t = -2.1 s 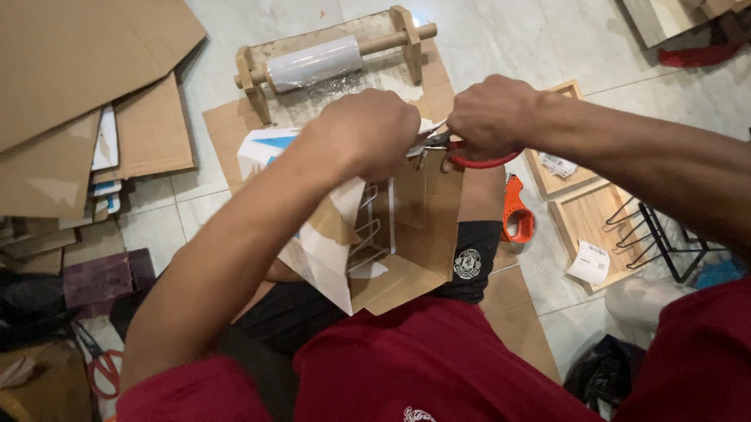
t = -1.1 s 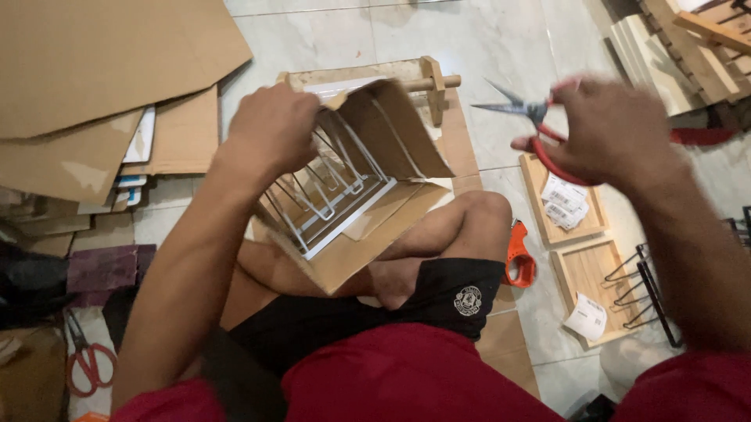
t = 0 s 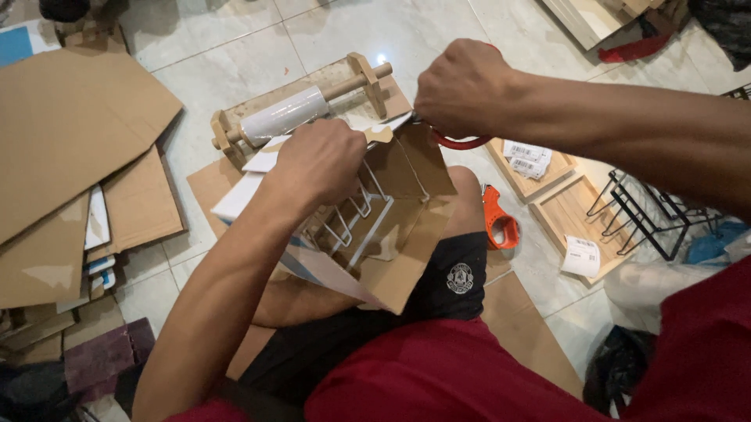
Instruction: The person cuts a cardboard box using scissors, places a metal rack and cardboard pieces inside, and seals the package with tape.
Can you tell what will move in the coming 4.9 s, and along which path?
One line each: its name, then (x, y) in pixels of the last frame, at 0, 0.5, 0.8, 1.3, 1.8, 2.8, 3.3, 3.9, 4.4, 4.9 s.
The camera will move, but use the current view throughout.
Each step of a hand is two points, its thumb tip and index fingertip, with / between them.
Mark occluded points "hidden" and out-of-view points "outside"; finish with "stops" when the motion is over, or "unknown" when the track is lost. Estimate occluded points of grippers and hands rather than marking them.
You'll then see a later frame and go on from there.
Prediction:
white and blue cardboard box: (346, 213) (342, 226) (333, 229) (299, 217) (269, 234) (293, 182) (334, 203) (333, 197) (343, 204) (340, 215)
white wire rack: (350, 217) (348, 224) (338, 226) (281, 203) (251, 222) (289, 177) (342, 205) (340, 198) (349, 204) (340, 218)
red-handled scissors: (440, 127) (435, 151) (431, 149) (421, 150) (431, 71) (422, 114) (426, 86) (414, 93) (424, 116) (420, 133)
left hand: (329, 168)/(334, 169) (337, 171)/(338, 178) (326, 175)/(326, 183) (262, 204)/(243, 179) (166, 193)/(180, 221) (214, 196)/(208, 188) (303, 167)/(316, 174) (299, 156)/(309, 171) (303, 165)/(304, 176) (329, 172)/(305, 178)
right hand: (438, 97)/(465, 106) (425, 148)/(461, 131) (419, 151)/(454, 133) (397, 172)/(440, 160) (406, 110)/(435, 50) (404, 148)/(455, 102) (433, 115)/(453, 62) (415, 128)/(417, 36) (411, 119)/(423, 77) (409, 106)/(431, 112)

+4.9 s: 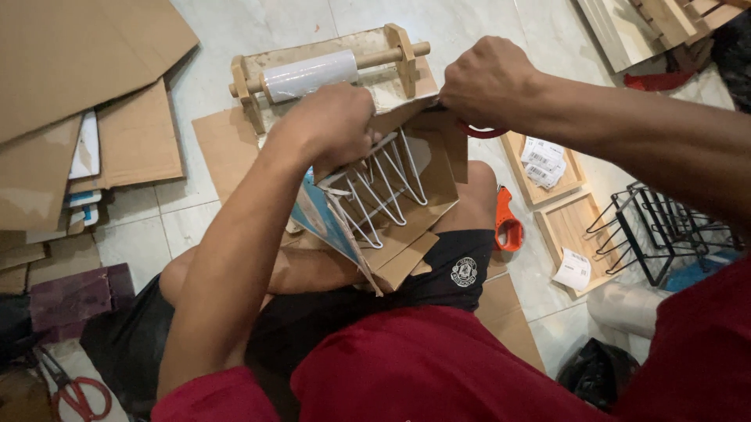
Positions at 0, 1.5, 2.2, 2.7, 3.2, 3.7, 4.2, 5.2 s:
white and blue cardboard box: (378, 188) (362, 195) (353, 166) (333, 90) (273, 95) (266, 76) (215, 110) (314, 124)
white wire rack: (378, 190) (357, 209) (342, 172) (328, 111) (268, 127) (245, 97) (191, 131) (294, 134)
red-handled scissors: (467, 120) (478, 142) (478, 142) (478, 142) (478, 142) (478, 142) (478, 142) hidden
left hand: (376, 140)/(349, 142) (312, 166)/(312, 94) (294, 192)/(253, 121) (324, 170)/(233, 116) (152, 103)/(152, 62) (280, 177)/(186, 147) (187, 238)/(150, 200) (304, 194)/(256, 178)
right hand: (466, 88)/(487, 99) (470, 192)/(457, 141) (420, 145)/(425, 102) (422, 41)/(415, 15) (321, 166)/(321, 118) (253, 155)/(292, 137) (230, 213)/(225, 208) (296, 190)/(308, 192)

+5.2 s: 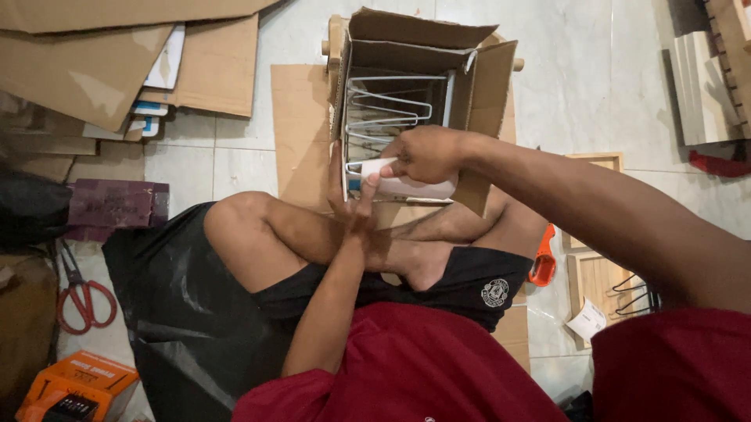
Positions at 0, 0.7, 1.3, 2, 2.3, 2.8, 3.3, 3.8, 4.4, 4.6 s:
white and blue cardboard box: (417, 111) (426, 110) (433, 164) (422, 123) (414, 139) (420, 126) (417, 122) (420, 114) (427, 109) (419, 110)
white wire rack: (393, 115) (402, 112) (431, 160) (418, 126) (405, 138) (402, 127) (402, 109) (412, 98) stops
left hand: (381, 176)/(339, 146) (380, 159)/(344, 137) (388, 101)/(401, 81) (304, 139)/(328, 153) (346, 153)/(374, 105) (341, 194)/(345, 167) (379, 173)/(343, 158) (470, 193)/(452, 121) (469, 186)/(454, 121) (458, 174)/(452, 123)
right hand: (381, 170)/(386, 175) (390, 164)/(401, 162) (496, 211)/(491, 158) (499, 190)/(483, 132) (504, 229)/(480, 167) (475, 159)/(492, 153) (456, 140)/(492, 133) (460, 132)/(492, 112) (483, 155)/(525, 112) (493, 135)/(507, 86)

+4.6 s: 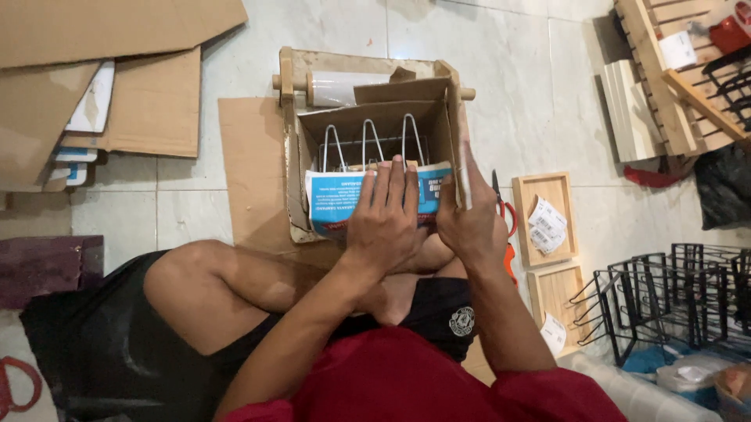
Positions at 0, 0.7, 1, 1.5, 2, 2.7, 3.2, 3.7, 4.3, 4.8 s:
white and blue cardboard box: (378, 158) (371, 182) (365, 174) (369, 193) (375, 197) (372, 234) (374, 230) (389, 217) (382, 211) (384, 217)
white wire rack: (371, 144) (365, 165) (351, 162) (350, 178) (353, 182) (353, 213) (351, 223) (370, 210) (376, 214) (342, 209)
orange tape dispenser: (510, 263) (510, 263) (510, 263) (510, 263) (510, 263) (510, 263) (510, 263) (510, 263) (513, 281) (414, 219)
left hand: (421, 219)/(412, 171) (348, 229)/(304, 185) (373, 255)/(323, 179) (322, 196)/(324, 193) (308, 171)/(317, 157) (336, 186)/(332, 177) (400, 156)/(400, 145) (425, 155)/(402, 130) (426, 159)/(415, 130) (380, 131)/(393, 148)
right hand: (453, 182)/(463, 137) (412, 233)/(428, 153) (380, 243)/(400, 161) (395, 142)/(413, 56) (400, 133)/(405, 125) (358, 197)/(353, 159) (404, 190)/(413, 129) (428, 237)/(450, 194) (503, 286)/(507, 304) (399, 263)/(432, 246)

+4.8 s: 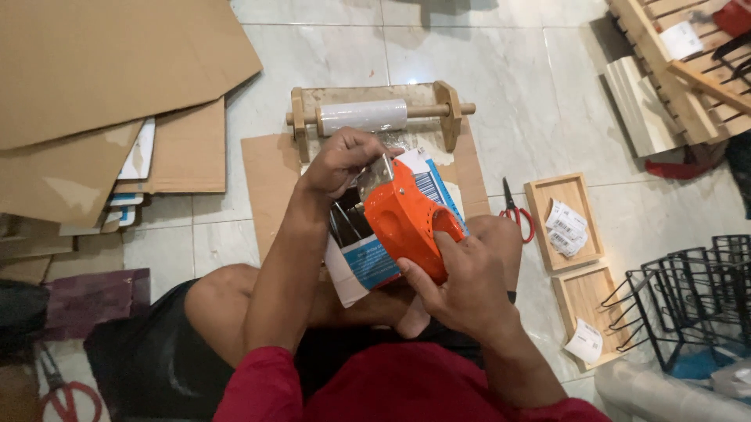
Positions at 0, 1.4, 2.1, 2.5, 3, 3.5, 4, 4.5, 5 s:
white and blue cardboard box: (387, 225) (392, 214) (383, 219) (387, 210) (394, 220) (395, 203) (386, 208) (389, 212) (408, 213)
white wire rack: (349, 220) (355, 214) (353, 225) (362, 206) (372, 218) (365, 205) (360, 206) (367, 207) (381, 207)
orange tape dispenser: (411, 223) (478, 289) (436, 266) (440, 268) (480, 292) (492, 297) (391, 330) (399, 317) (436, 329)
left hand: (375, 148)/(390, 162) (471, 265)/(454, 172) (393, 200)/(396, 189) (350, 166)/(347, 150) (406, 174)/(383, 161) (438, 269)/(452, 242) (357, 273)/(362, 276) (325, 240)/(324, 193) (373, 263)/(339, 198)
right hand: (399, 263)/(430, 246) (473, 304)/(495, 313) (431, 289)/(460, 263) (441, 292)/(455, 286) (481, 312)/(495, 314) (474, 322)/(499, 310) (406, 369)/(423, 342) (407, 339)/(423, 326) (444, 360)/(464, 353)

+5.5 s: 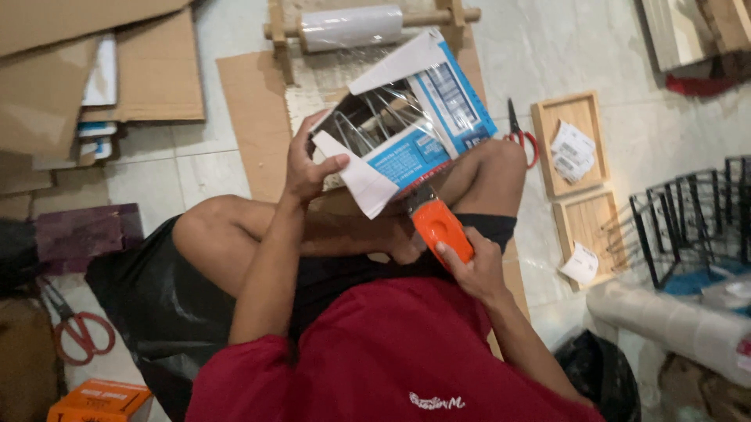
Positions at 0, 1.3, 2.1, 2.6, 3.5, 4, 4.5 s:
white and blue cardboard box: (401, 123) (410, 119) (424, 165) (397, 127) (413, 93) (378, 105) (392, 137)
white wire rack: (375, 120) (380, 114) hidden hidden (410, 101) (377, 121) (375, 153)
orange tape dispenser: (440, 229) (450, 216) (515, 258) (519, 258) (526, 258) stops
left hand: (350, 159)/(330, 107) (359, 81)/(357, 73) (363, 159)/(382, 119) (361, 153)/(303, 109) (359, 95)/(330, 45) (351, 34)/(349, 41) (377, 74)/(375, 73)
right hand: (438, 245)/(455, 242) (445, 226)/(468, 229) (537, 203)/(538, 190) (495, 170)/(496, 94) (452, 149)/(511, 89) (527, 127)/(536, 120) (521, 158)/(532, 156)

